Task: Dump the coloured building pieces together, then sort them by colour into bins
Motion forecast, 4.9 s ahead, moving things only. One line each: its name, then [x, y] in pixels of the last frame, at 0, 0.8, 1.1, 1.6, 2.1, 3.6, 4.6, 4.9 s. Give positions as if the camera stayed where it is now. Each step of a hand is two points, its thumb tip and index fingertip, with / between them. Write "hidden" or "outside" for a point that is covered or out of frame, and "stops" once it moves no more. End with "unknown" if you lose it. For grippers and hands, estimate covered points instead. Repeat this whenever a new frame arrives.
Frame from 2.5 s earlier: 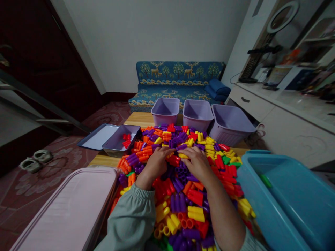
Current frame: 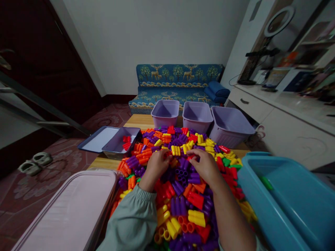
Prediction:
bunch of purple building pieces: hidden hidden [180, 160] [183, 156] [189, 155] [187, 126] [191, 131] [189, 137]
left hand: [170, 157]/[172, 153] [176, 174]/[181, 170] [176, 161]/[177, 161] [180, 157]/[178, 156] [171, 177]/[167, 175] [186, 126]/[182, 125] [179, 127]/[172, 127] [181, 141]/[180, 140]
right hand: [192, 160]/[186, 154] [188, 158]/[188, 160] [185, 157]/[187, 162] [177, 161]/[178, 157] [184, 154]/[186, 155] [184, 124]/[184, 126] [188, 134]/[188, 132] [188, 139]/[186, 138]

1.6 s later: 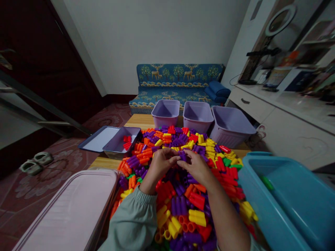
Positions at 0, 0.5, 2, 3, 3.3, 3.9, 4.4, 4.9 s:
bunch of purple building pieces: [183, 156] [189, 155] [188, 126] [192, 131] [190, 137] [195, 144] [197, 141] [197, 139]
left hand: [181, 157]/[178, 156] [171, 177]/[168, 175] [187, 126]/[183, 125] [180, 127]/[173, 127] [181, 141]/[180, 140] [186, 126]/[195, 113] [187, 129]/[195, 123] [188, 133]/[195, 127]
right hand: [177, 161]/[178, 157] [184, 154]/[186, 155] [185, 124]/[184, 126] [189, 134]/[189, 132] [188, 139]/[187, 138] [189, 146]/[189, 144] [192, 142]/[193, 140] [194, 139]/[195, 139]

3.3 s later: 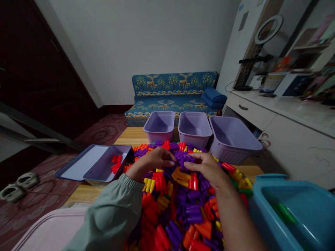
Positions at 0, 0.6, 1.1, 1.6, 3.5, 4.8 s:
bunch of purple building pieces: [185, 160] [192, 166] [195, 162] [195, 159] [202, 150] [162, 134]
left hand: [175, 166]/[175, 163] [182, 143]/[191, 128] [183, 147]/[192, 138] [184, 151]/[192, 143] [215, 158]/[222, 147] [163, 144]/[165, 144]
right hand: [184, 163]/[182, 160] [185, 169]/[186, 165] [189, 164]/[190, 160] [192, 160]/[193, 159] [200, 149]/[200, 148] [161, 128]/[163, 133]

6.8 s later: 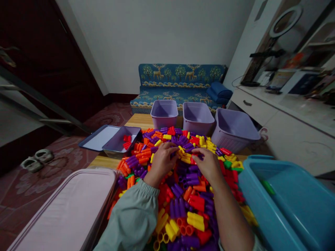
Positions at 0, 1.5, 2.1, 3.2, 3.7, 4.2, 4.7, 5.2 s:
bunch of yellow building pieces: [184, 155] [182, 153] [212, 149] [210, 155] hidden hidden hidden hidden
left hand: [178, 155]/[180, 150] [176, 154]/[179, 154] [174, 151]/[174, 146] [176, 153]/[176, 147] [176, 153]/[176, 155] stops
right hand: [194, 156]/[192, 152] [182, 156]/[181, 149] [207, 148]/[208, 145] [210, 156]/[209, 157] [202, 151]/[200, 153] [194, 146]/[191, 140] [195, 166]/[191, 162] [187, 171]/[184, 160]

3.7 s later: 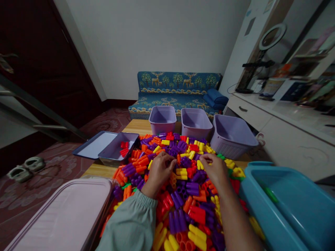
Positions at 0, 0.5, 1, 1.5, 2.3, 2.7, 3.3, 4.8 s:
bunch of red building pieces: hidden hidden hidden hidden hidden hidden [178, 162] [151, 155]
left hand: [175, 161]/[176, 162] [176, 163]/[178, 163] [176, 165]/[179, 163] [175, 163]/[178, 162] [172, 162]/[176, 160] [174, 165]/[183, 158] [176, 166]/[175, 163] [155, 146]/[153, 145]
right hand: [202, 158]/[200, 160] [193, 153]/[190, 146] [195, 174]/[191, 169] [187, 179]/[183, 168] [194, 161]/[192, 155] [194, 164]/[190, 160] [191, 163]/[191, 163] [178, 164]/[174, 156]

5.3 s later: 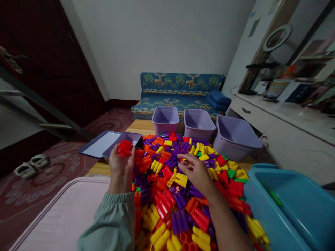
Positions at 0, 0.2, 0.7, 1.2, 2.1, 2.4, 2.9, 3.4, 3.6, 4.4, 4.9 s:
bunch of purple building pieces: hidden hidden hidden hidden [184, 160] [182, 160] [171, 151] [175, 154] [180, 155] [172, 160] [172, 159]
right hand: [180, 164]/[177, 157] [180, 165]/[176, 158] [189, 160]/[186, 156] [189, 172]/[183, 163] [187, 161]/[184, 157] [185, 163]/[183, 158] [191, 159]/[191, 153] [192, 155]/[194, 149] [186, 158]/[184, 150] [199, 134]/[198, 126] [195, 134]/[194, 130]

